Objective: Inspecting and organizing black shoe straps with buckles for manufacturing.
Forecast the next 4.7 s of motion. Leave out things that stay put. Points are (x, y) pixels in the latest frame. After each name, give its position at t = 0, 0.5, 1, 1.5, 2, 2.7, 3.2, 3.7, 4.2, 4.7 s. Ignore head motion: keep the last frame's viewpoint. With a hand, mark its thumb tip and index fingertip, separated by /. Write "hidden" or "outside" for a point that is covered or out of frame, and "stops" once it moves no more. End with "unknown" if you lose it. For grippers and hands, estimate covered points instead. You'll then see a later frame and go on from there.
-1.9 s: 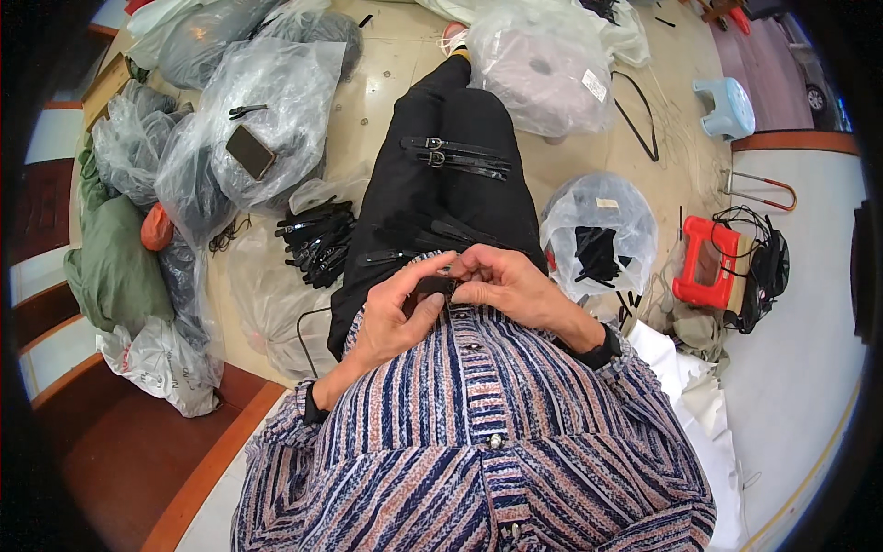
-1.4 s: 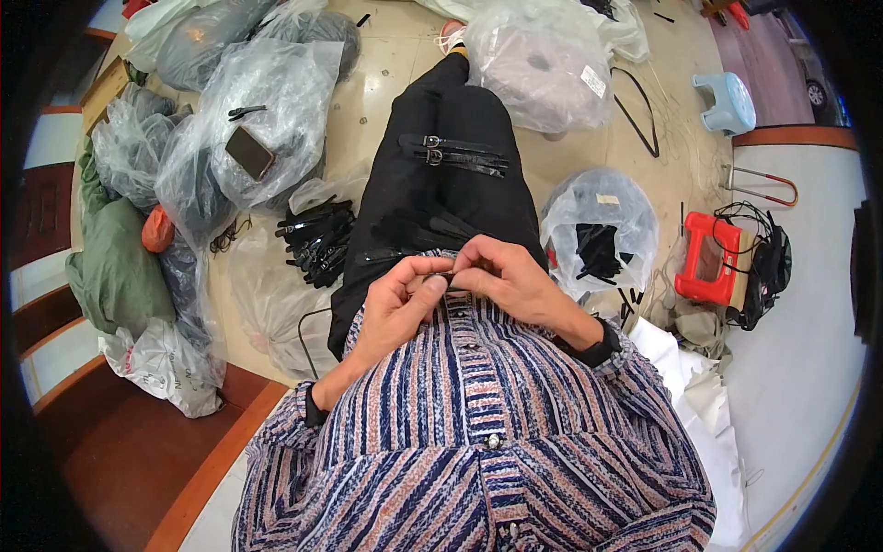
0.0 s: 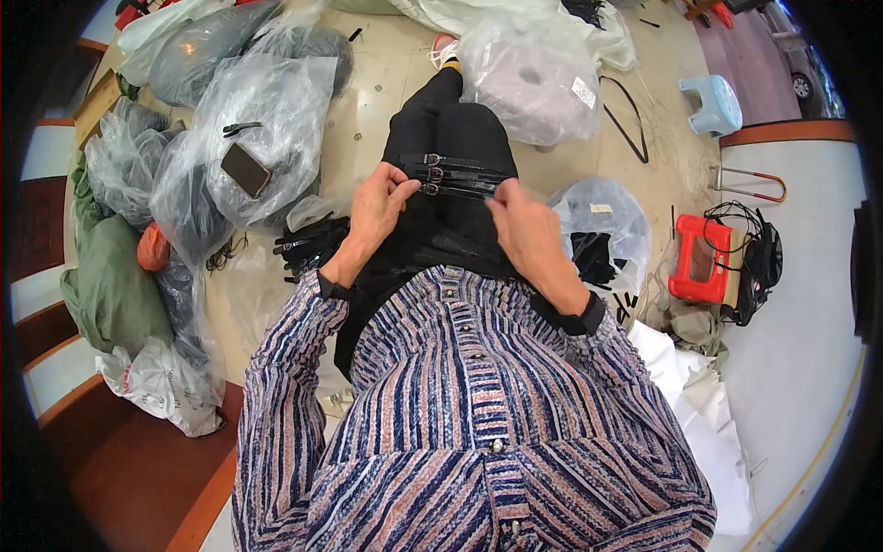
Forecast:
black shoe strap: hidden (449, 242) (459, 243) (462, 249) (453, 257) (441, 271) (441, 313) (447, 324) (449, 323) (444, 307)
small metal buckle: hidden (366, 208) (402, 231) (415, 239) (429, 247) (452, 273) (457, 315) (468, 326) hidden hidden
left hand: (415, 184)/(403, 187) (372, 203)/(383, 187) (403, 237)/(408, 217) (422, 234)/(428, 240) (426, 252)/(430, 230) (443, 285)/(446, 259) (446, 327)/(451, 304) (458, 333)/(458, 311) (464, 335)/(464, 312) (461, 320)/(464, 301)
right hand: (490, 206)/(504, 202) (468, 238)/(470, 228) (487, 250)/(493, 233) (484, 265)/(473, 236) (475, 275)/(464, 248) (462, 285)/(454, 263) (470, 326)/(470, 332) (473, 325)/(472, 339) (470, 323)/(469, 338) (467, 307)/(475, 328)

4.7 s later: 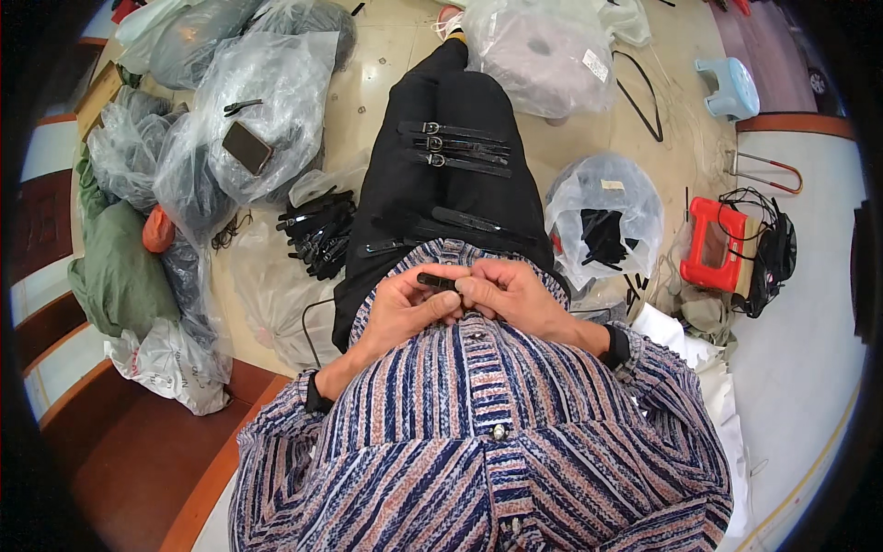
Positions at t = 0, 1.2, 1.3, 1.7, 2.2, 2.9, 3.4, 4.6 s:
black shoe strap: (440, 283) (465, 282) (467, 276) (465, 270) (463, 274) (467, 277) (472, 280) hidden
left hand: (457, 297)/(462, 277) (461, 294)/(460, 278) (463, 290)/(459, 273) (450, 278)/(457, 265) (448, 275)/(452, 268) (451, 280)/(454, 274) (458, 289)/(458, 284) (415, 250)/(401, 215)
right hand: (463, 283)/(473, 305) (473, 265)/(482, 299) (478, 255)/(489, 299) (478, 247)/(493, 291) (473, 252)/(490, 295) (476, 259)/(485, 291) (461, 292)/(478, 291) (476, 237)/(477, 251)

